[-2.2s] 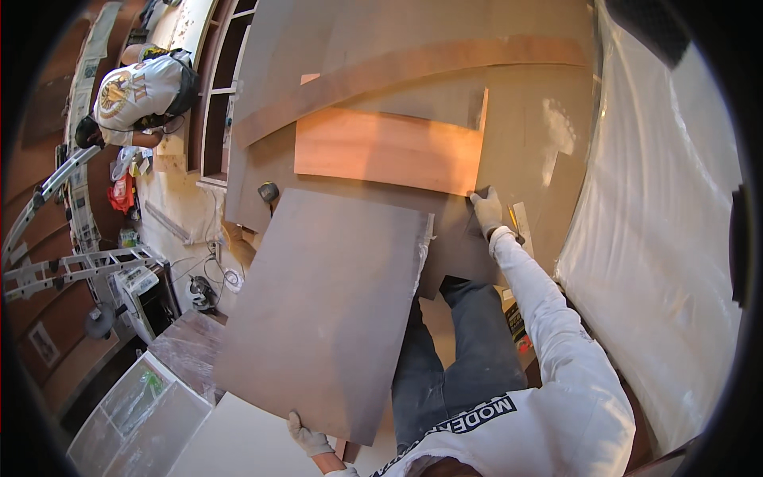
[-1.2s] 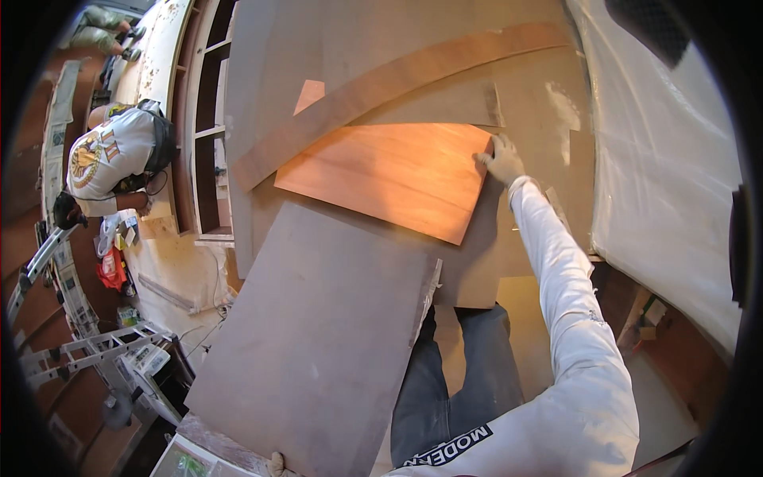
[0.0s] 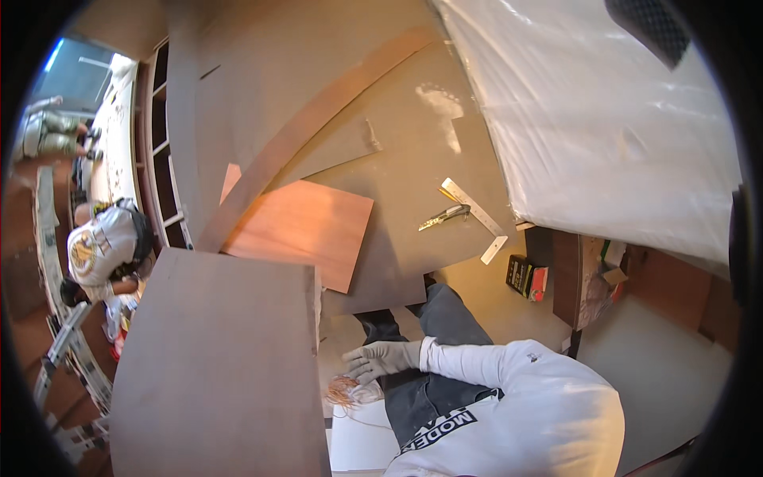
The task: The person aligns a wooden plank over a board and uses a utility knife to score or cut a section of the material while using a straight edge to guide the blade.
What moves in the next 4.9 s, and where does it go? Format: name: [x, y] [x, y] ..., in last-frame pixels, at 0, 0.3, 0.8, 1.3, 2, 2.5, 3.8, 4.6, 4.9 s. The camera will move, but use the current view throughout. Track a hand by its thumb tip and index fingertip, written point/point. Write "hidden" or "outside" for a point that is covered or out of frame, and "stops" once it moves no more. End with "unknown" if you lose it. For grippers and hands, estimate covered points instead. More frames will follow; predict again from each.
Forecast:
grey-brown rectangular board with a ragged edge: [221, 364] [257, 301] [406, 132] [422, 122] [408, 122] stops
orange plywood panel: [298, 224] [298, 224] [298, 224] [298, 224] [282, 235] [291, 235] [240, 268] [305, 226] [304, 222]
left hand: outside [234, 441]/[225, 425] [401, 221]/[401, 219] [396, 249]/[381, 250] [301, 261]/[288, 275] [307, 274]/[297, 280] [245, 304]/[250, 301] [284, 261]/[289, 255] [284, 261]/[283, 254]
right hand: [358, 351]/[346, 358] [377, 295]/[359, 289] [478, 112]/[473, 114] [505, 108]/[507, 98] [338, 206]/[349, 183] [341, 211]/[355, 195] [299, 244]/[315, 242] [374, 264]/[384, 272] [368, 263]/[379, 262]

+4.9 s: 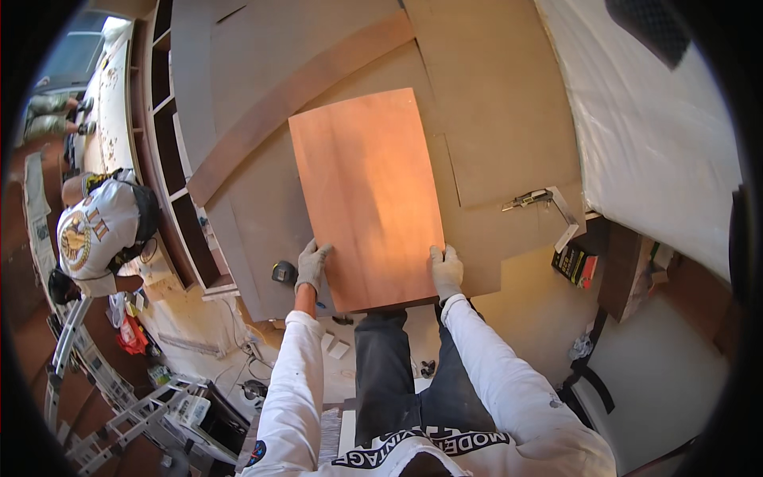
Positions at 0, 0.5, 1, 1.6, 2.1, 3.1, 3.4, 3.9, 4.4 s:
grey-brown rectangular board with a ragged edge: [501, 89] [501, 89] [501, 89] [509, 106] [491, 94] [394, 195] [413, 195] [408, 197] [429, 191]
orange plywood panel: [367, 200] [386, 191] stops
left hand: [329, 246]/[325, 236] [319, 276]/[317, 266] [379, 294]/[374, 284] [472, 189]/[433, 181] [417, 176]/[404, 160] [344, 288]/[335, 279] [348, 286]/[343, 277] [353, 294]/[346, 283] [279, 258]/[243, 242]
right hand: [434, 248]/[443, 246] [467, 266]/[475, 256] [554, 193]/[561, 187] [563, 162]/[573, 155] [558, 162]/[559, 164] [490, 266]/[495, 257] [493, 250]/[498, 238] [498, 266]/[497, 260] [503, 269]/[502, 268]

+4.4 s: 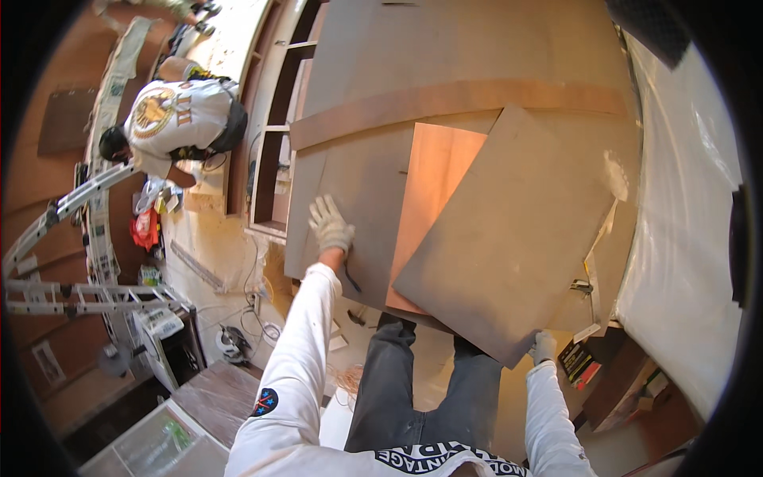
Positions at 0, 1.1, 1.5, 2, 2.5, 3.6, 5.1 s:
grey-brown rectangular board with a ragged edge: [510, 233] [516, 237] [511, 237] [488, 218] [488, 218] [482, 227] [499, 249]
long narrow reddish-brown plank: [465, 97] [479, 81] [476, 148] [531, 251] [554, 277] [555, 278] [406, 205]
left hand: [355, 225]/[329, 194] [333, 132]/[339, 86] [345, 243]/[341, 179] [467, 366]/[450, 320] [416, 248]/[394, 219] [410, 257]/[400, 253] [405, 217]/[409, 211]
right hand: [536, 333]/[536, 332] [509, 354]/[506, 354] [507, 339]/[504, 345] [532, 297]/[531, 287] [557, 305]/[543, 297] [544, 319]/[531, 333] [405, 344]/[418, 347]

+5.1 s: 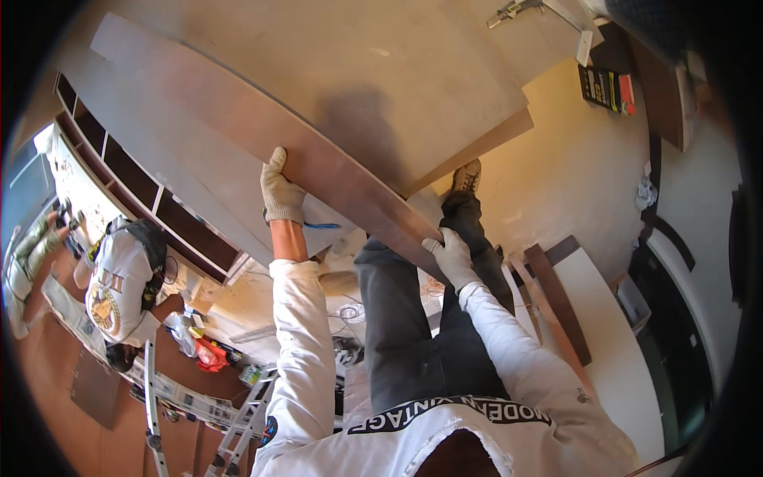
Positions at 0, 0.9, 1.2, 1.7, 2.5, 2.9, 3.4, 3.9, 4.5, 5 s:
long narrow reddish-brown plank: [280, 137] [317, 118] [322, 118] [323, 115] [323, 116] [323, 116] [324, 119] [327, 121] [331, 118] [313, 102]
left hand: [277, 148]/[278, 139] [303, 118]/[293, 107] [303, 121]/[294, 108] [300, 121]/[294, 115] [314, 135]/[301, 131] [315, 139]/[304, 132] stops
right hand: [420, 241]/[437, 230] [429, 216]/[439, 208] [427, 216]/[442, 208] [429, 220]/[440, 211] [430, 216]/[442, 208] [428, 218]/[439, 212] [430, 219]/[441, 211] [431, 217]/[443, 208] stops

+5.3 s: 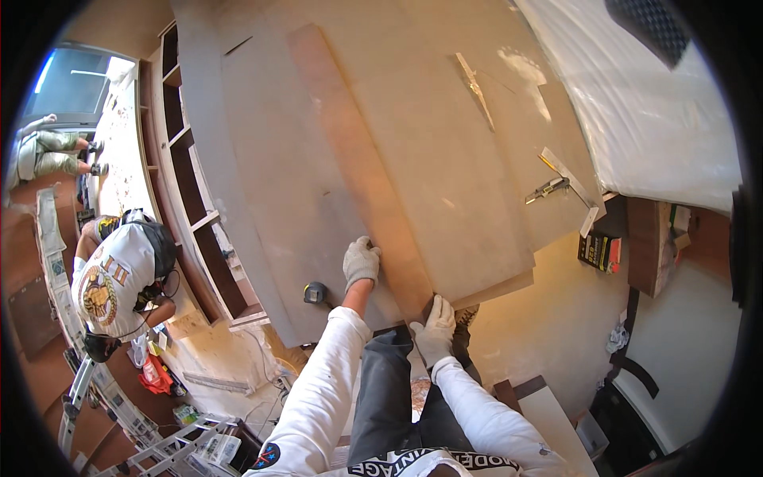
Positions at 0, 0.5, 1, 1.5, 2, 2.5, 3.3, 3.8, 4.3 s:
long narrow reddish-brown plank: [372, 197] [363, 182] [362, 174] [357, 175] [363, 172] [359, 171] [365, 172] [372, 167] [357, 157]
left hand: [378, 250]/[370, 244] [376, 194]/[334, 178] [384, 169]/[335, 155] [379, 171]/[331, 156] [382, 161]/[335, 151] [382, 168]/[338, 156] [386, 172]/[345, 158] [390, 161]/[350, 148] [385, 167]/[344, 154]
right hand: [415, 323]/[441, 297] [407, 313]/[436, 288] [406, 314]/[438, 288] [407, 313]/[439, 287] [411, 316]/[444, 289] [409, 320]/[441, 296] [413, 323]/[447, 299] [419, 317]/[446, 293] [415, 178]/[416, 163]

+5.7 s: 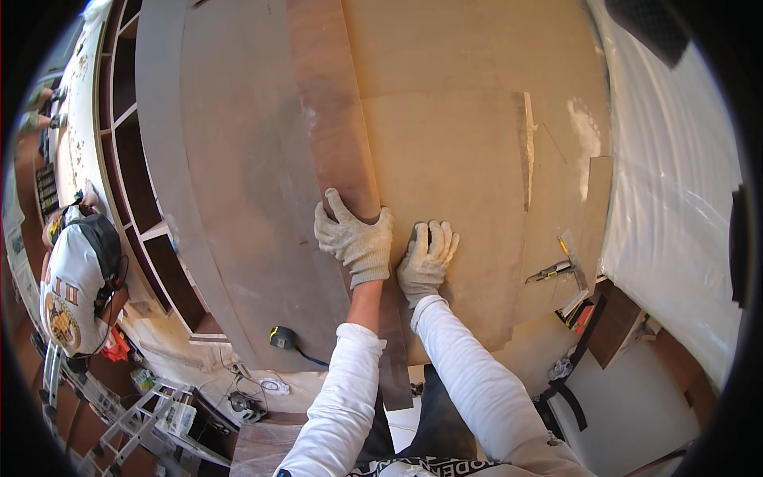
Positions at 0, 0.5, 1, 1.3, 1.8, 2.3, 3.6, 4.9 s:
long narrow reddish-brown plank: [351, 200] [351, 200] [351, 197] [352, 203] [349, 203] [349, 201] [367, 285] [366, 272]
left hand: [381, 211]/[328, 192] [383, 209]/[330, 190] [382, 202]/[323, 186] [380, 203]/[320, 184] [379, 201]/[321, 184] [377, 201]/[322, 182] [363, 277]/[356, 228] [366, 349]/[351, 325]
right hand: [415, 241]/[422, 225] [415, 240]/[423, 225] [414, 238]/[421, 222] [412, 239]/[420, 222] [410, 240]/[418, 222] [410, 240]/[418, 222] [435, 327]/[437, 319] [398, 375]/[404, 368]

